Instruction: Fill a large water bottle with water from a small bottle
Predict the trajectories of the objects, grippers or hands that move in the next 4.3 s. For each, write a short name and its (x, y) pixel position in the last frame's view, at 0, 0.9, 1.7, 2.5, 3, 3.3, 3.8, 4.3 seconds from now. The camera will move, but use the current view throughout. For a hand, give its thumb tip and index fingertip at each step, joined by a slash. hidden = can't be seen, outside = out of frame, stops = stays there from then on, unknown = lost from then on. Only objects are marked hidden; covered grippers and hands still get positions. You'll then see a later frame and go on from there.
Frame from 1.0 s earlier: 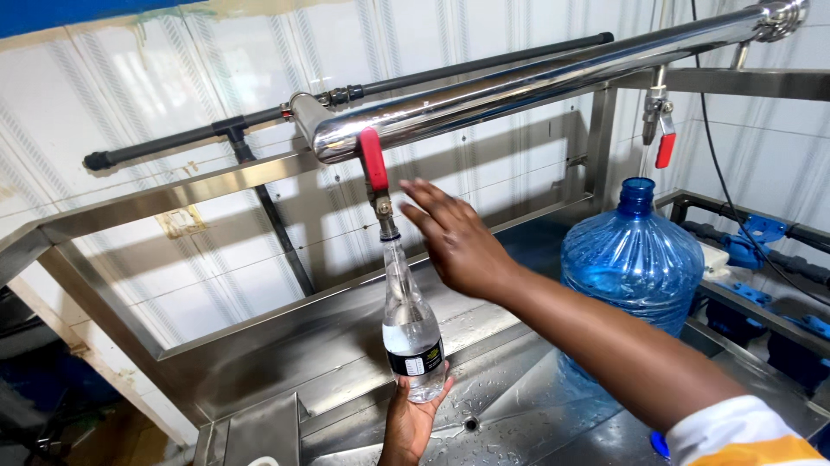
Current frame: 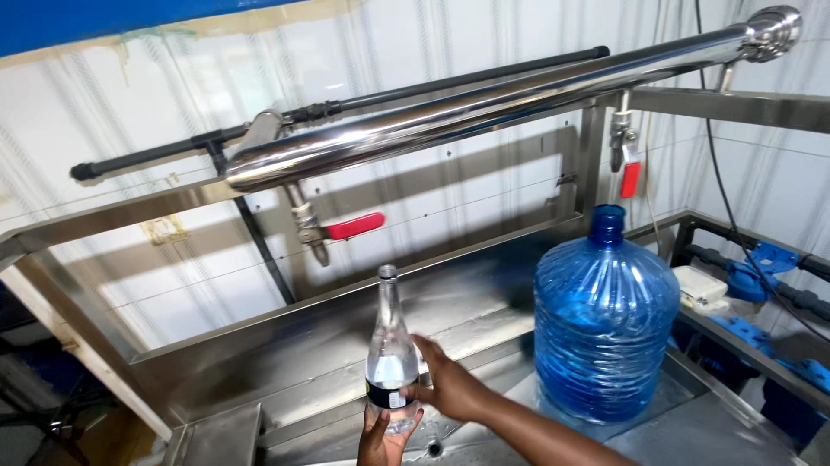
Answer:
small clear bottle with black label: (392, 362) (501, 250) (501, 234) (493, 238) (501, 232) (499, 226) (497, 222) (497, 217)
left hand: (386, 413)/(378, 384) (479, 283)/(446, 262) (480, 253)/(435, 233) (468, 253)/(431, 244) (472, 245)/(433, 235) (471, 233)/(437, 225) (467, 225)/(433, 216) (467, 218)/(433, 209)
right hand: (399, 392)/(414, 333) (510, 267)/(510, 257) (501, 260)/(515, 243) (495, 263)/(516, 254) (504, 256)/(525, 250) (502, 271)/(523, 249) (519, 269)/(551, 230) (519, 260)/(552, 216)

